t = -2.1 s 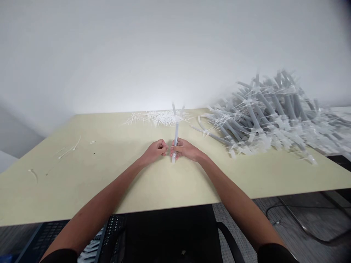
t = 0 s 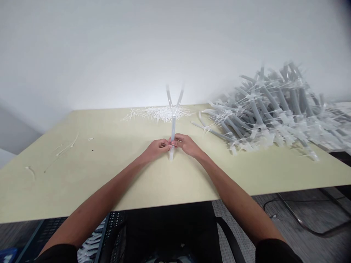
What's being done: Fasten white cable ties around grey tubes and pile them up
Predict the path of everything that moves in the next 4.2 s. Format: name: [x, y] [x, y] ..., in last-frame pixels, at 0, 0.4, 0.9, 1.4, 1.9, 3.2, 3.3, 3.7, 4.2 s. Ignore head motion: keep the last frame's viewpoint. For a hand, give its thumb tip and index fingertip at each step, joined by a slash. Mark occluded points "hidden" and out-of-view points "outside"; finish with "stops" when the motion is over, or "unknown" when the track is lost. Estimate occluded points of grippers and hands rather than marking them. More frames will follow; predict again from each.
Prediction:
grey Y-shaped tube: [174, 123] [173, 123] [176, 122] [176, 124] [184, 122] [188, 126] [188, 125] [188, 124] [191, 126]
left hand: [172, 146]/[170, 149] [171, 146]/[170, 149] [169, 144]/[168, 152] [171, 145]/[169, 155] [172, 140]/[171, 141] [169, 142]/[170, 148] [169, 142]/[170, 149] [170, 141]/[172, 148] [193, 149]/[197, 132]
right hand: [172, 142]/[169, 142] [171, 142]/[168, 143] [175, 140]/[172, 141] [172, 145]/[173, 141] [175, 138]/[173, 137] [175, 138]/[174, 137] [175, 138]/[174, 137] [176, 137]/[175, 136] [192, 124]/[185, 128]

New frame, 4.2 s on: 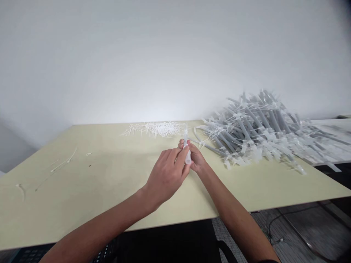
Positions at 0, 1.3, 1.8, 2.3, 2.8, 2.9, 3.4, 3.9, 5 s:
grey Y-shaped tube: [186, 142] [190, 140] [189, 143] [195, 134] [184, 133] [182, 132] [183, 132] [185, 131] [180, 134]
white cable tie: hidden hidden hidden hidden hidden hidden [142, 128] [166, 150] [172, 158]
left hand: [188, 164]/[191, 148] [171, 150]/[169, 150] [201, 168]/[199, 149] [163, 148]/[164, 150] [140, 129]/[141, 126] [142, 130]/[142, 129] [139, 128]/[141, 125] [161, 148]/[161, 148] [174, 164]/[172, 157]
right hand: [188, 140]/[182, 144] [178, 144]/[177, 144] [192, 141]/[187, 143] [187, 140]/[186, 140] [177, 147]/[178, 147] [177, 148]/[177, 147] [178, 148]/[178, 146] [178, 151]/[177, 150] [174, 153]/[174, 155]

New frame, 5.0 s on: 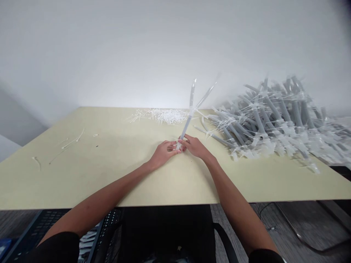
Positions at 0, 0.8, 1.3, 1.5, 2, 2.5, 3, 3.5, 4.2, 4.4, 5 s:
grey Y-shaped tube: [189, 121] [188, 120] [188, 121] [188, 121] [187, 120] [187, 121] [185, 121] [184, 121] [181, 121] [181, 122] [190, 124]
white cable tie: [178, 145] [177, 144] [175, 144] [174, 144] [174, 144] [174, 144] [173, 146] [172, 145] [173, 143] stops
left hand: [180, 151]/[178, 144] [176, 146]/[177, 147] [173, 146]/[173, 147] [173, 147]/[172, 147] [171, 146]/[173, 146] [171, 146]/[172, 147] [170, 148]/[169, 149] [169, 147]/[169, 149] [168, 147]/[168, 149] [167, 147]/[167, 148] [172, 145]/[171, 146]
right hand: [181, 141]/[180, 142] [179, 140]/[178, 142] [177, 139]/[176, 141] [174, 147]/[176, 142] [175, 149]/[177, 142] [175, 148]/[177, 142] [174, 143]/[175, 141] [174, 141]/[175, 141] [173, 148]/[175, 142] [174, 149]/[175, 143] [175, 142]/[174, 141]

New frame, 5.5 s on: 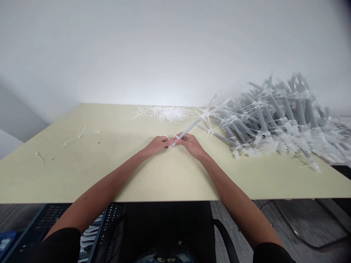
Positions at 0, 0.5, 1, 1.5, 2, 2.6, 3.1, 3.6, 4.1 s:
white cable tie: [173, 139] [174, 136] [176, 134] [176, 135] [176, 134] [178, 134] [183, 135] stops
left hand: [173, 142]/[172, 146] [171, 139]/[169, 142] [174, 139]/[172, 139] [173, 141]/[171, 138] [172, 140]/[171, 140] [171, 137]/[172, 139] [159, 113]/[157, 113] [154, 111]/[155, 110] [151, 110]/[151, 111]
right hand: [177, 141]/[175, 137] [177, 138]/[177, 137] [179, 137]/[178, 135] [179, 137]/[177, 135] [178, 138]/[176, 135] [179, 137]/[178, 135] [183, 137]/[184, 137] stops

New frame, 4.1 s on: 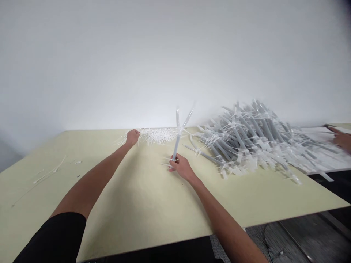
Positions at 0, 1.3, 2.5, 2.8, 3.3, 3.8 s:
grey Y-shaped tube: [178, 140] [168, 143] [165, 144] [170, 132] [175, 127] [177, 129]
white cable tie: [169, 166] [163, 168] [174, 166] [173, 147] [186, 140] [188, 162]
white cable tie: [169, 159] [163, 162] [171, 160] [171, 142] [180, 135] [184, 151]
white cable tie: [138, 137] [149, 157] stops
left hand: [139, 133]/[139, 134] [141, 156]/[144, 155] [148, 162]/[148, 160] stops
right hand: [171, 161]/[172, 161] [165, 164]/[166, 157] [173, 162]/[165, 151] [173, 141]/[169, 134] [183, 137]/[177, 128] [187, 153]/[175, 136]

